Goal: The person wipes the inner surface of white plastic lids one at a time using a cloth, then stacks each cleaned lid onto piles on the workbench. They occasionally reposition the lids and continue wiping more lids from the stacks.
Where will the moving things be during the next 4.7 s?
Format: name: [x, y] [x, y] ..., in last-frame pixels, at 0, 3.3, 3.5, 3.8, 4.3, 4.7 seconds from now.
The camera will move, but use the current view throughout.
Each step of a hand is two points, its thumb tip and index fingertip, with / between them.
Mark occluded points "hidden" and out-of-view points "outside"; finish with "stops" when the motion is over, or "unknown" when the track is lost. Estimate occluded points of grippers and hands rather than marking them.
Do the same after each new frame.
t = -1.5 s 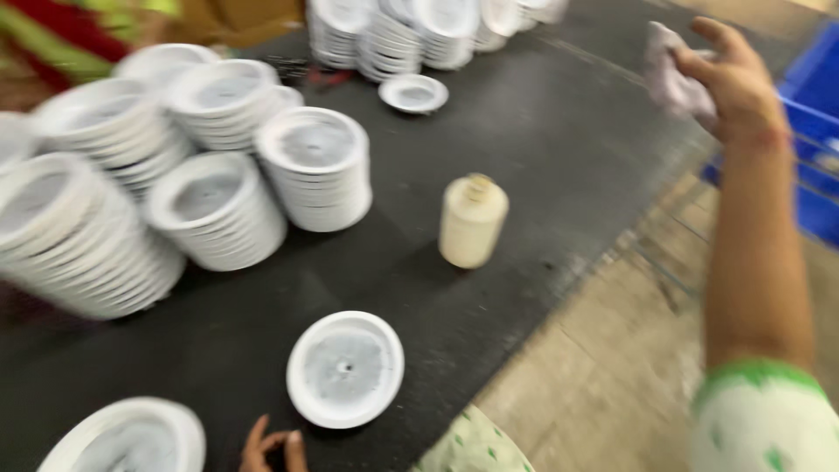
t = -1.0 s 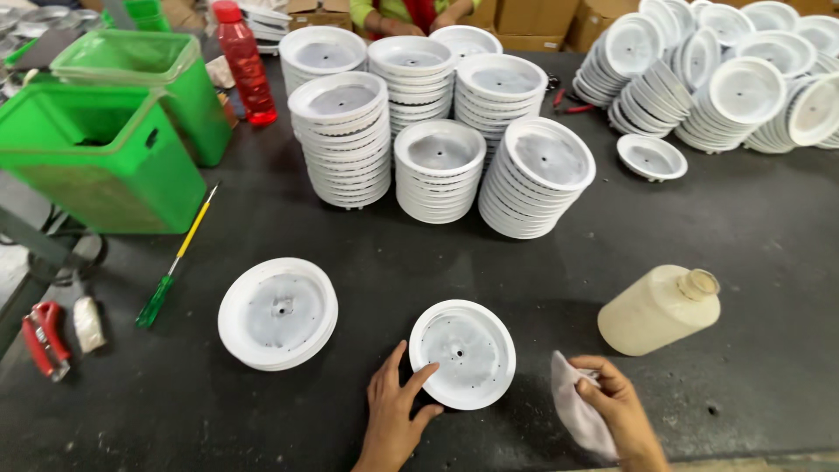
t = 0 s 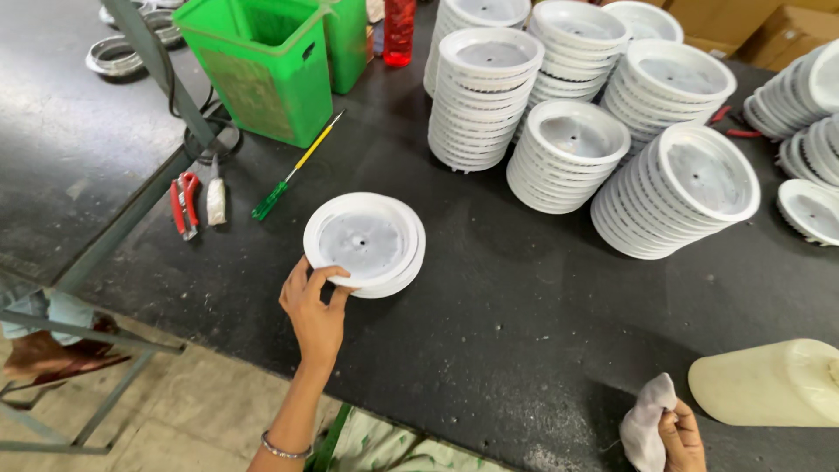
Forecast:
pale lilac cloth: [646, 425] [650, 409] [618, 355] [615, 297] [600, 294] [593, 293]
white plastic lid: [361, 241] [341, 198] stops
right hand: [665, 411]/[659, 393] [667, 396]/[665, 378] [639, 343]/[633, 329] [637, 288]/[629, 272] [620, 285]/[612, 275] [612, 281]/[604, 271]

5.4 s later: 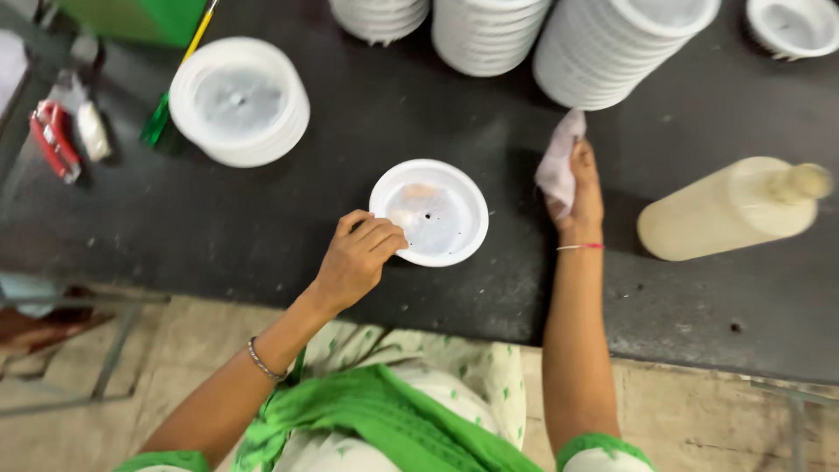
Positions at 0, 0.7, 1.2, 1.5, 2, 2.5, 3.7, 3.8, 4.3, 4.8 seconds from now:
pale lilac cloth: [560, 164] [486, 204] [398, 166] [354, 205] [420, 255] [426, 177] [356, 213] [360, 244] [446, 261] [535, 258]
white plastic lid: [429, 212] [406, 216] [408, 217] [416, 214] [408, 217] [412, 220] [414, 221] [414, 221] [421, 221] [429, 216]
left hand: [388, 241]/[402, 240] [382, 239]/[361, 217] [383, 237]/[369, 217] [390, 247]/[353, 203] [382, 245]/[352, 198] [382, 245]/[365, 202] [355, 215]/[347, 194] [349, 214]/[347, 197] [376, 226]/[362, 209] [389, 218]/[379, 213]
right hand: [578, 151]/[571, 139] [490, 191]/[496, 176] [406, 171]/[398, 160] [371, 214]/[356, 201] [438, 272]/[422, 258] [443, 177]/[431, 176] [377, 228]/[357, 216] [390, 262]/[366, 251] [463, 274]/[447, 267] [546, 242]/[546, 230]

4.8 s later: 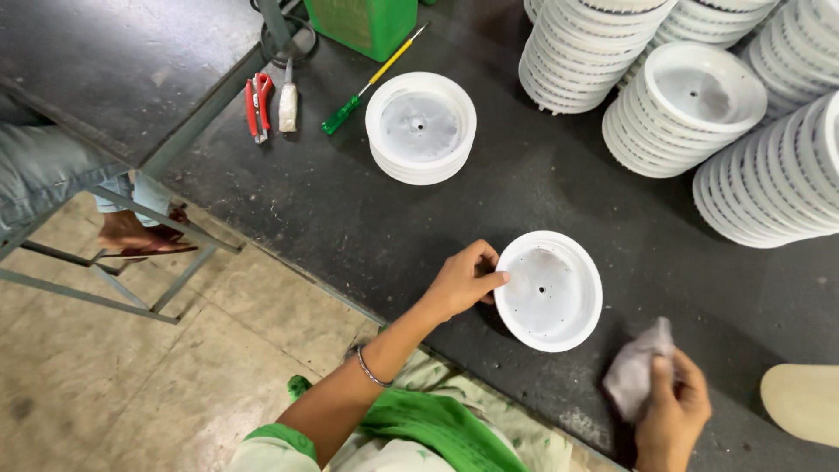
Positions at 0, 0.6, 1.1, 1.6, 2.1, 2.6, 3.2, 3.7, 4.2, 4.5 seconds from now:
white plastic lid: [547, 291] [422, 106] [409, 116] stops
white plastic lid: [705, 87] [705, 87] [705, 87] [705, 87] [705, 87] [705, 87] [690, 88] [667, 111] [648, 123] [645, 130]
short stack of white lids: [676, 115] [676, 115] [676, 115] [676, 115] [676, 115] [676, 115] [667, 121] [649, 146] [626, 178] [626, 178]
left hand: [504, 277]/[494, 268] [383, 124]/[366, 104] [370, 131]/[355, 118] [695, 128]/[702, 74] [707, 155]/[744, 94] [667, 136]/[679, 108] [624, 153]/[624, 155] [601, 183]/[599, 187] [560, 160]/[548, 151] [607, 111]/[584, 98]

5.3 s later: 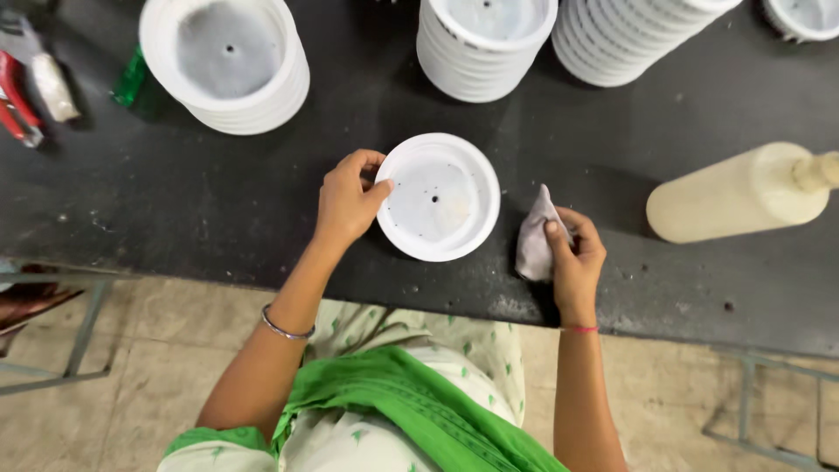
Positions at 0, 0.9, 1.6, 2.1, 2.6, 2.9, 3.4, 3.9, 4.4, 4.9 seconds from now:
pale lilac cloth: [536, 237] [459, 167] [416, 160] [397, 161] [358, 229] [366, 266] [438, 280] [470, 197] [415, 305] [571, 258]
white plastic lid: [437, 197] [431, 203] [432, 217] [427, 227] stops
left hand: [391, 181]/[383, 162] [395, 219]/[377, 192] [394, 225]/[380, 194] [387, 228]/[351, 173] [344, 214]/[321, 175] [387, 214]/[377, 192] [385, 215]/[383, 187] [381, 213]/[379, 188] [383, 210]/[382, 188] [388, 235]/[372, 232]
right hand: [548, 225]/[550, 214] [458, 163]/[455, 149] [422, 168]/[416, 155] [403, 180]/[392, 167] [374, 242]/[363, 237] [393, 274]/[370, 272] [464, 295]/[447, 283] [496, 206]/[481, 200] [447, 321]/[435, 308] [583, 241]/[589, 231]

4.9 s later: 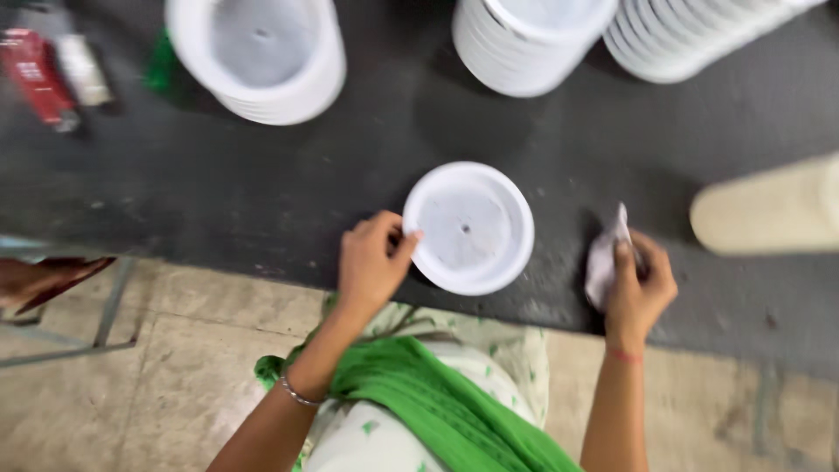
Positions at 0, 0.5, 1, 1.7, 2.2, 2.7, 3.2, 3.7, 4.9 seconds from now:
pale lilac cloth: [606, 262] [609, 254] [607, 255] [604, 253] [596, 255] [593, 255] [592, 255] [598, 257] [445, 160]
white plastic lid: [468, 228] [418, 145] [239, 9] [243, 10] [246, 10] [246, 37] stops
white plastic lid: [548, 5] [548, 5] [548, 5] [548, 5] [548, 5] [548, 5] outside [490, 183] [463, 219]
left hand: [420, 233]/[403, 228] [362, 160]/[350, 161] [211, 42]/[191, 38] [205, 45]/[195, 35] [194, 41]/[209, 63] [218, 39]/[177, 32] [522, 49]/[502, 11] [456, 246]/[443, 217] [427, 250]/[408, 202]
right hand: [621, 245]/[628, 235] [621, 236]/[626, 230] [619, 237]/[625, 230] [615, 235]/[622, 229] [610, 238]/[620, 228] [607, 241]/[616, 230] [606, 241]/[614, 230] [613, 241]/[623, 233] [454, 170]/[443, 158]

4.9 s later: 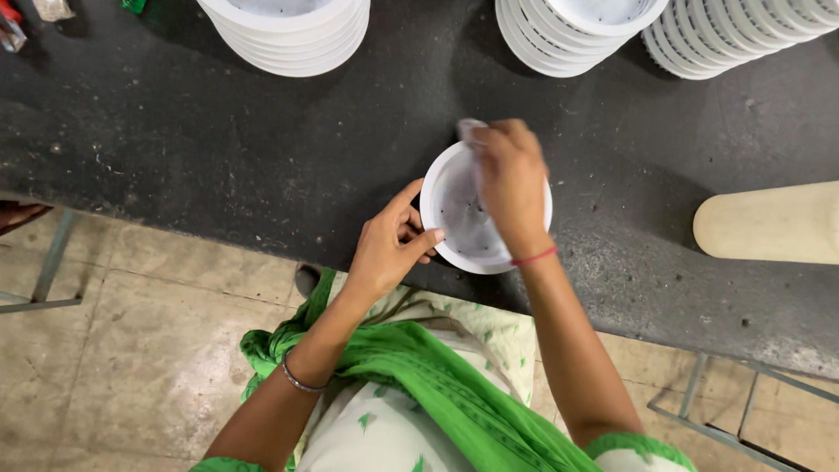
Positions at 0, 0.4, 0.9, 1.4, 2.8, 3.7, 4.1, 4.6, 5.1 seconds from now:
pale lilac cloth: [472, 142] [450, 158] [451, 256] [529, 214] [613, 259] [604, 253] stops
white plastic lid: [485, 206] [491, 210] [491, 209] [488, 214] [491, 215] outside outside outside outside
left hand: [441, 234]/[423, 180] [442, 233]/[429, 189] [428, 216]/[421, 181] [429, 222]/[427, 176] [430, 258]/[440, 206] [295, 9]/outside [298, 32]/outside [287, 43]/outside [450, 83]/[427, 28]
right hand: [479, 153]/[470, 139] [463, 168]/[452, 153] [467, 280]/[454, 260] [554, 228]/[541, 218] [634, 250]/[641, 242] [625, 240]/[634, 230] [619, 242]/[628, 230] stops

